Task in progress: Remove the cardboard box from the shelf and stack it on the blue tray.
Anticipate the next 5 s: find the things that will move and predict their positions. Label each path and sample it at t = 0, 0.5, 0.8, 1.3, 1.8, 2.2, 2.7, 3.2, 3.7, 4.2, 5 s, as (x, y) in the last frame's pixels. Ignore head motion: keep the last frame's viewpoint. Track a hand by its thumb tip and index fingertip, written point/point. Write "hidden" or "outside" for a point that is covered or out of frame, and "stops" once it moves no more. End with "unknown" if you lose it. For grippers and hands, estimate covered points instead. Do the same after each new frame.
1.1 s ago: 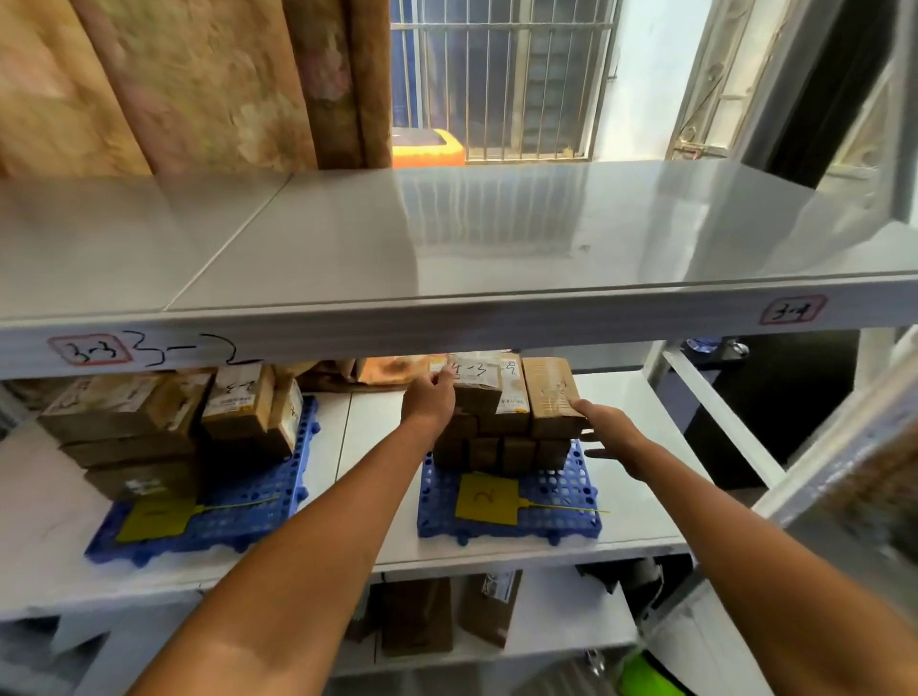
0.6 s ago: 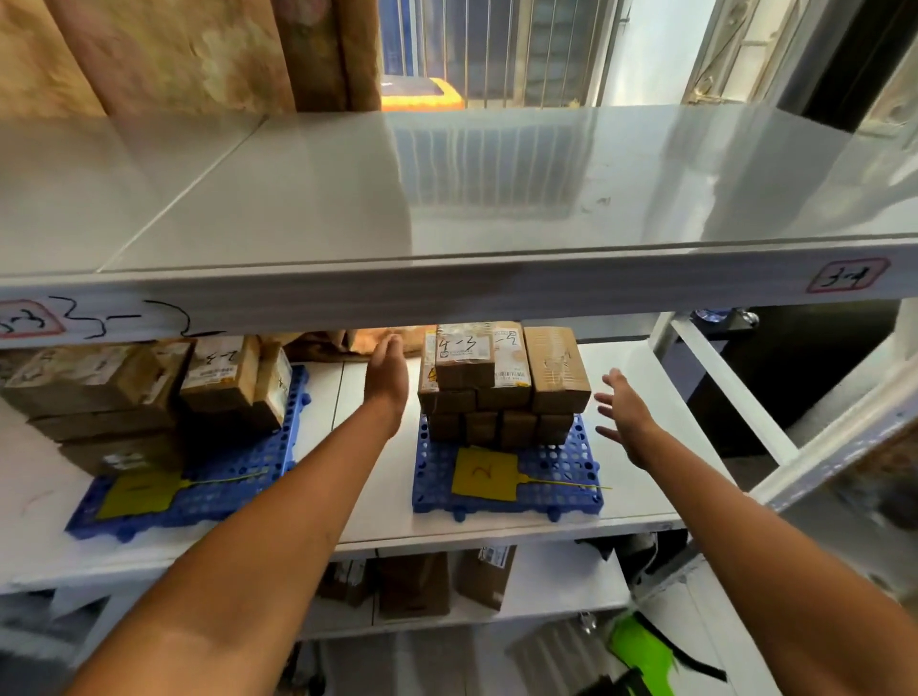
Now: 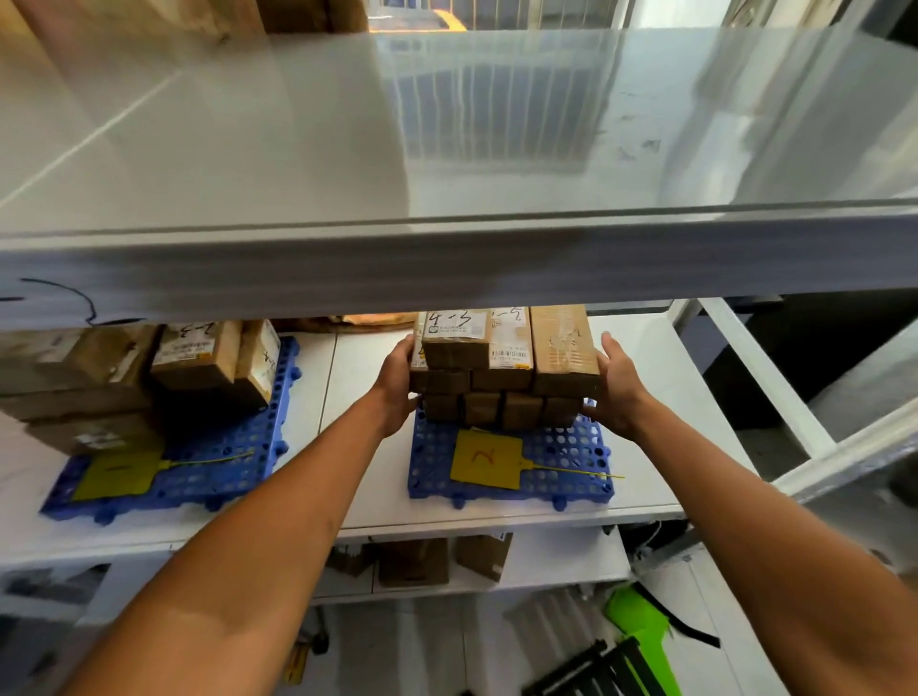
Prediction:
blue tray with yellow tag 2 and stacked boxes: (509, 453) (509, 453) (509, 453) (519, 447) (518, 429) stops
left hand: (417, 338)/(449, 342) (403, 335)/(435, 337) (408, 414)/(412, 415) (431, 437)/(432, 419) (419, 348)/(438, 342) (422, 350)/(441, 342) (407, 346)/(420, 344) (345, 340)/(360, 323) outside/(7, 518) outside outside
right hand: (603, 336)/(561, 349) (612, 338)/(577, 353) (582, 421)/(594, 413) (587, 414)/(597, 401) (607, 328)/(580, 333) (606, 334)/(580, 344) (614, 329)/(585, 343) (599, 337)/(616, 340) (234, 447)/(282, 428) (188, 339)/(237, 334) (246, 322)/(270, 335)

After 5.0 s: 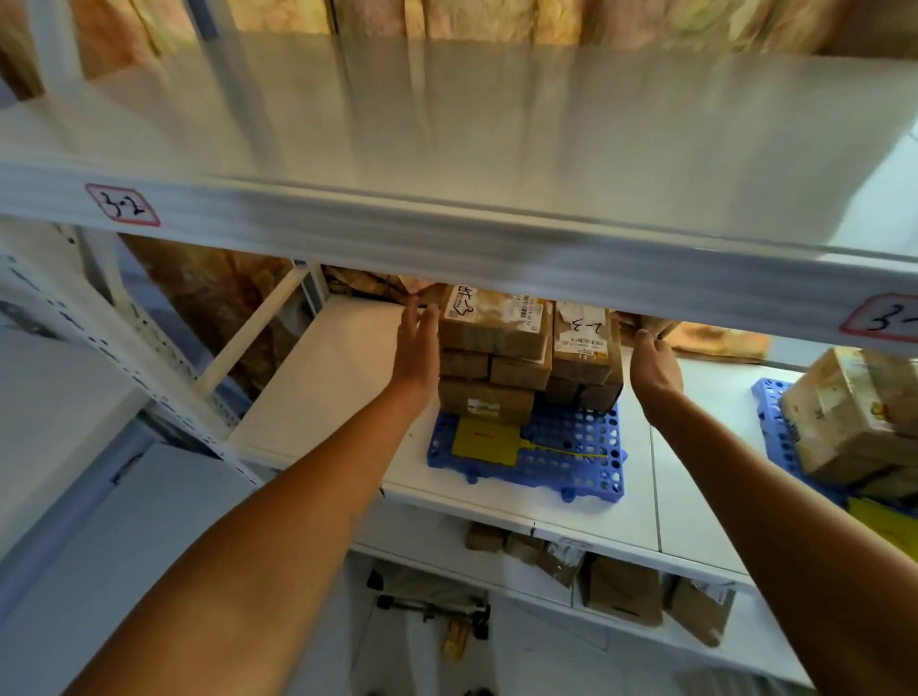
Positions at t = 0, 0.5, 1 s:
left hand: (437, 305)/(426, 296) (417, 335)/(450, 344) (424, 338)/(454, 348)
right hand: (645, 333)/(635, 346) (623, 364)/(601, 374) (615, 360)/(595, 369)

